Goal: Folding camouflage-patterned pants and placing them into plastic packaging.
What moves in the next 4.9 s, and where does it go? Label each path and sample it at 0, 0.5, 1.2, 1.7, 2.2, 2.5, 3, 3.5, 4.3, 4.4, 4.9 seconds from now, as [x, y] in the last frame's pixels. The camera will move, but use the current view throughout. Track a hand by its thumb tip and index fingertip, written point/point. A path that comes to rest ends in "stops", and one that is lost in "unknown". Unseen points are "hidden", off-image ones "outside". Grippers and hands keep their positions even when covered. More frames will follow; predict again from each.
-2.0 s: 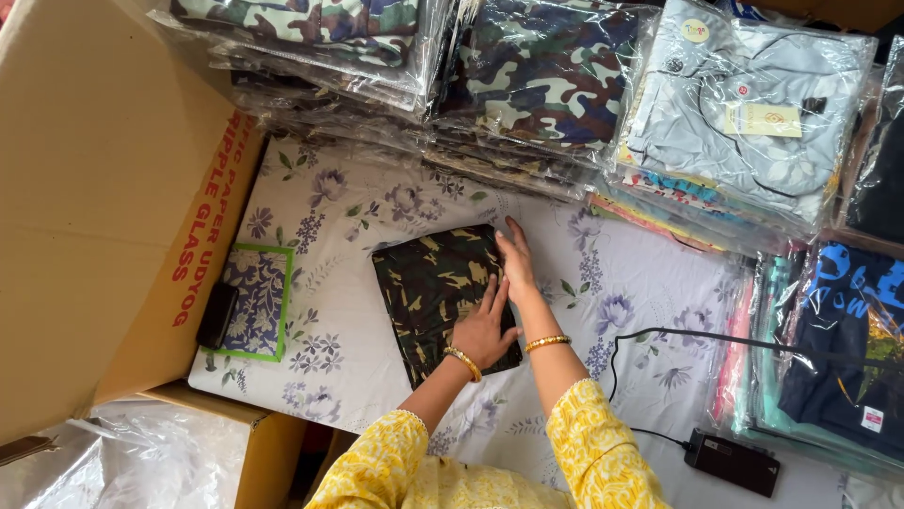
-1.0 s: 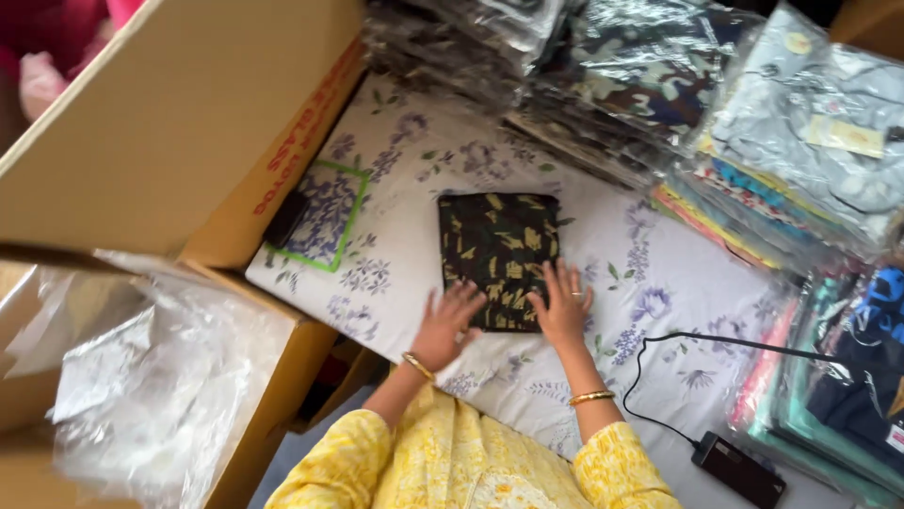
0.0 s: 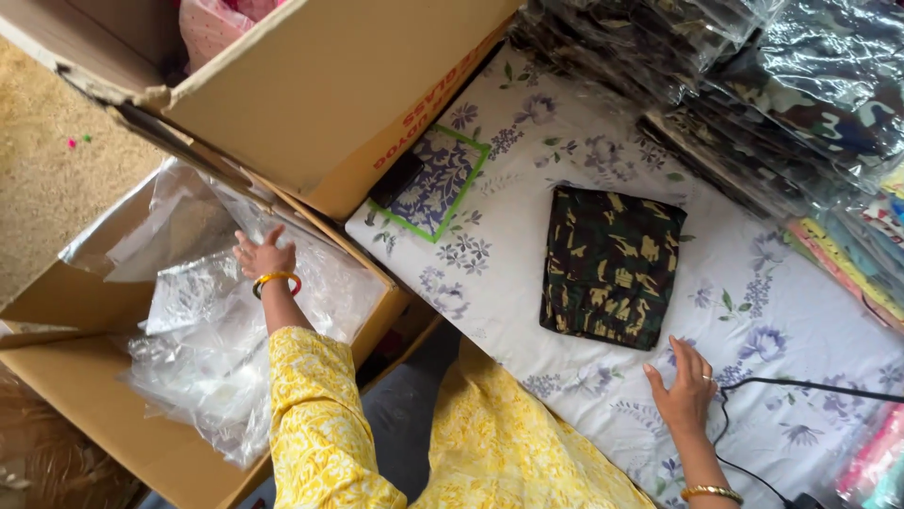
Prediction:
dark green and tan camouflage pants: [610, 266] [610, 266] [610, 266] [610, 266] [610, 266] [610, 266] [607, 267] [780, 352] [642, 280] [640, 282] [661, 266]
clear plastic bag: [247, 226] [334, 230] [597, 267] [603, 267] [584, 261] [581, 255] [556, 250] [593, 262] [576, 258] stops
left hand: [292, 243]/[278, 227] [417, 289]/[410, 264] [537, 339]/[538, 344] [573, 319]/[574, 269] [542, 308]/[581, 274] [575, 331]/[581, 302] [538, 329]/[552, 287] [585, 351]/[607, 309] [567, 289]/[562, 281] [582, 304]/[560, 281] [611, 305]/[614, 264]
right hand: [646, 366]/[673, 336] [634, 351]/[658, 322] [641, 331]/[666, 325] [582, 371]/[586, 369] [672, 335]/[671, 344] [642, 307]/[663, 302] [611, 310]/[626, 294] [766, 376]/[784, 345] [659, 316]/[661, 308] [663, 311]/[661, 306] [616, 305]/[642, 277]

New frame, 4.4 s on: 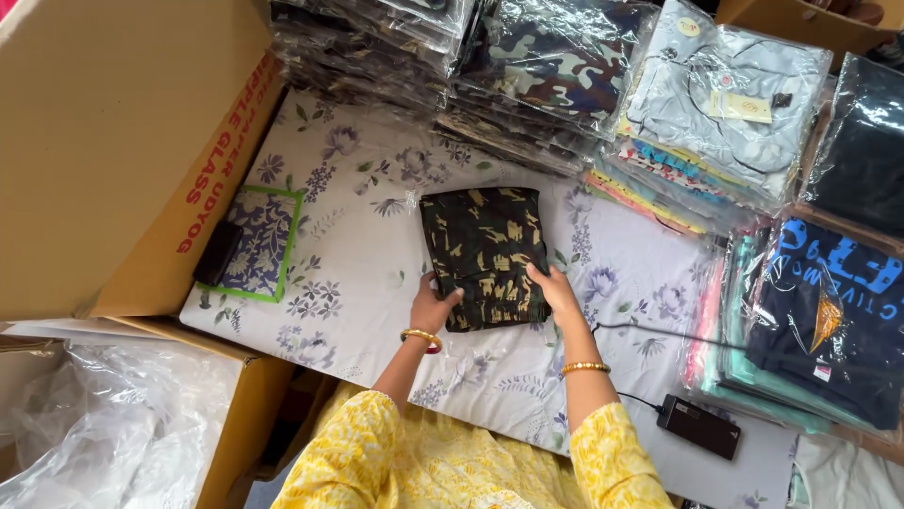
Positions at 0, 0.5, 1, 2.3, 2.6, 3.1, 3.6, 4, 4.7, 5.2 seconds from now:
dark green and tan camouflage pants: [484, 257] [484, 241] [528, 256] [584, 305] [589, 300] [585, 304] [552, 286] [467, 308] [450, 321] [469, 271]
clear plastic bag: [438, 252] [438, 252] [445, 252] [438, 254] [388, 180] [414, 201] [414, 226] [409, 221] [421, 226] [457, 240]
left hand: [459, 290]/[437, 275] [478, 284]/[467, 245] [467, 336]/[477, 312] [425, 296]/[390, 256] [393, 249]/[373, 171] [429, 273]/[449, 253] [423, 272]/[427, 269] [411, 275]/[410, 271] [423, 265]/[442, 251] [478, 313]/[507, 291]
right hand: [527, 268]/[527, 263] [481, 282]/[496, 247] [537, 280]/[542, 265] [581, 351]/[587, 333] [584, 344]/[592, 326] [588, 347]/[598, 328] [557, 335]/[559, 320] [507, 355]/[501, 318] [492, 349]/[481, 308] [490, 328]/[497, 299]

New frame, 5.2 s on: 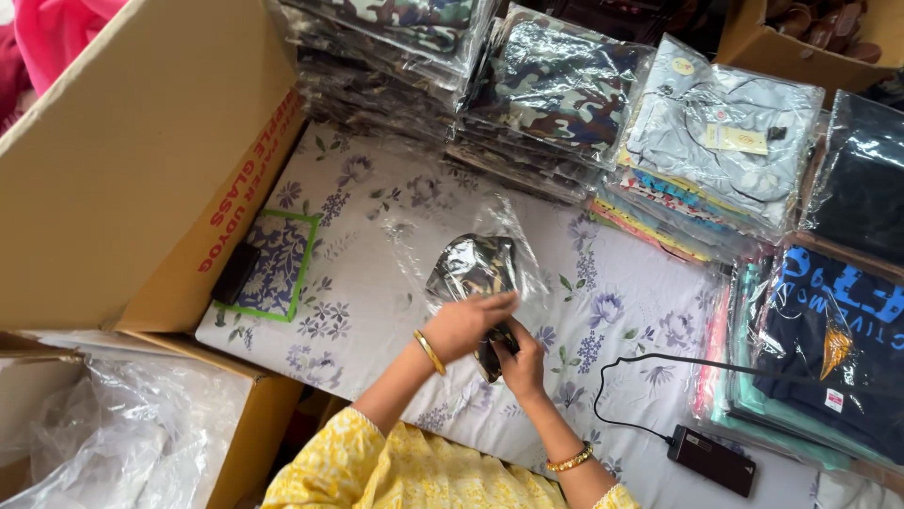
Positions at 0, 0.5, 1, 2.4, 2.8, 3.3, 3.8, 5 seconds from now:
clear plastic bag: [466, 257] [483, 269] [477, 280] [485, 274] [484, 275] [493, 284] [489, 290] [484, 299]
left hand: [486, 326]/[513, 304] [498, 358]/[541, 340] [488, 367]/[500, 336] [476, 366]/[483, 343] [478, 371]/[486, 346] [464, 370]/[469, 345] [457, 393]/[472, 372] [443, 369]/[442, 365]
right hand: [499, 342]/[505, 315] [498, 330]/[505, 308] [478, 363]/[470, 328] [470, 325]/[466, 293] [475, 288]/[488, 249] [498, 316]/[506, 284] [578, 369]/[575, 356] [548, 372]/[550, 372]

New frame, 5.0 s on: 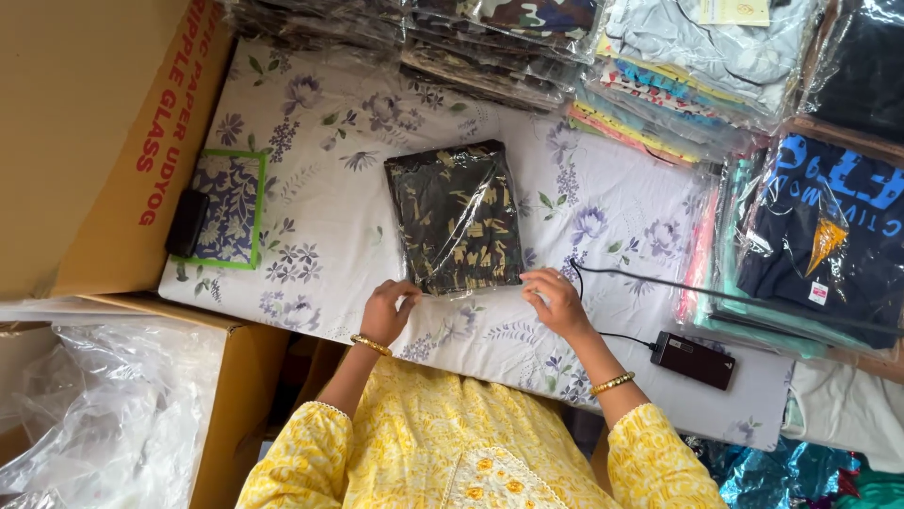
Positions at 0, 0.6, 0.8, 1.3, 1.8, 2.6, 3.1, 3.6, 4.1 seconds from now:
dark green and tan camouflage pants: [455, 218] [453, 216] [454, 216] [434, 190] [462, 229] [473, 207] outside outside outside
clear plastic bag: [455, 222] [453, 218] [453, 218] [432, 190] [463, 228] [475, 200] outside outside outside
left hand: [417, 299]/[417, 295] [413, 280]/[403, 284] [414, 275]/[405, 282] [459, 215]/[447, 193] [402, 261]/[395, 246] [426, 220]/[424, 202] outside outside outside
right hand: [527, 292]/[529, 291] [513, 261]/[525, 258] [469, 296]/[471, 285] [483, 239]/[492, 234] [515, 234]/[518, 234] [518, 218]/[532, 187] outside outside outside

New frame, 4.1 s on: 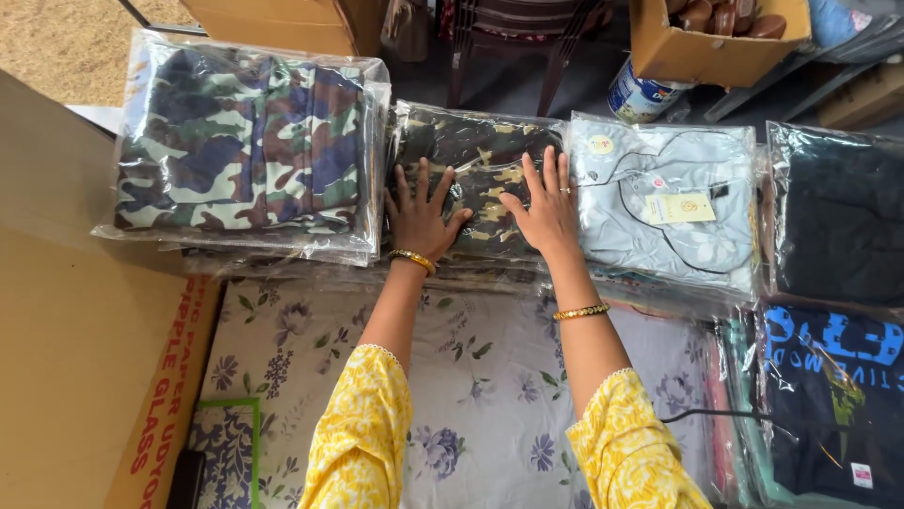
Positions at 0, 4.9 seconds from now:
dark green and tan camouflage pants: [477, 177] [451, 190]
clear plastic bag: [477, 174] [451, 190]
right hand: [501, 197]/[526, 155] outside/[418, 448]

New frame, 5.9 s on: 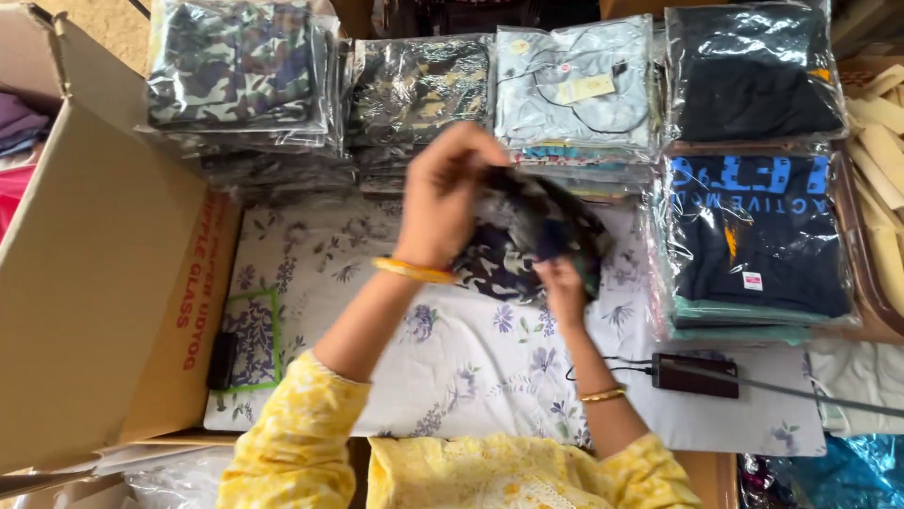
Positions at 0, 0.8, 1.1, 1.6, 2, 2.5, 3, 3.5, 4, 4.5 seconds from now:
blue, green and white camouflage pants: [525, 238] [440, 312] [429, 311] [422, 324] [399, 364] [339, 354] [351, 354] [376, 334] [390, 323] [433, 266]
left hand: [485, 169]/[498, 171] [426, 356]/[423, 333] [432, 323]/[396, 309] [404, 365]/[415, 338] [394, 403]/[384, 360] [339, 380]/[326, 334] [333, 395]/[321, 333] [387, 356]/[381, 277] [403, 363]/[414, 292] [332, 318]/[322, 294]
right hand: [543, 262]/[536, 258] [504, 307]/[502, 298] [451, 396]/[444, 371] [479, 352]/[492, 304] [425, 355]/[429, 328] [449, 346]/[442, 337] [428, 314]/[422, 307] [451, 280]/[453, 266] [381, 272]/[390, 248] [512, 218]/[515, 190]

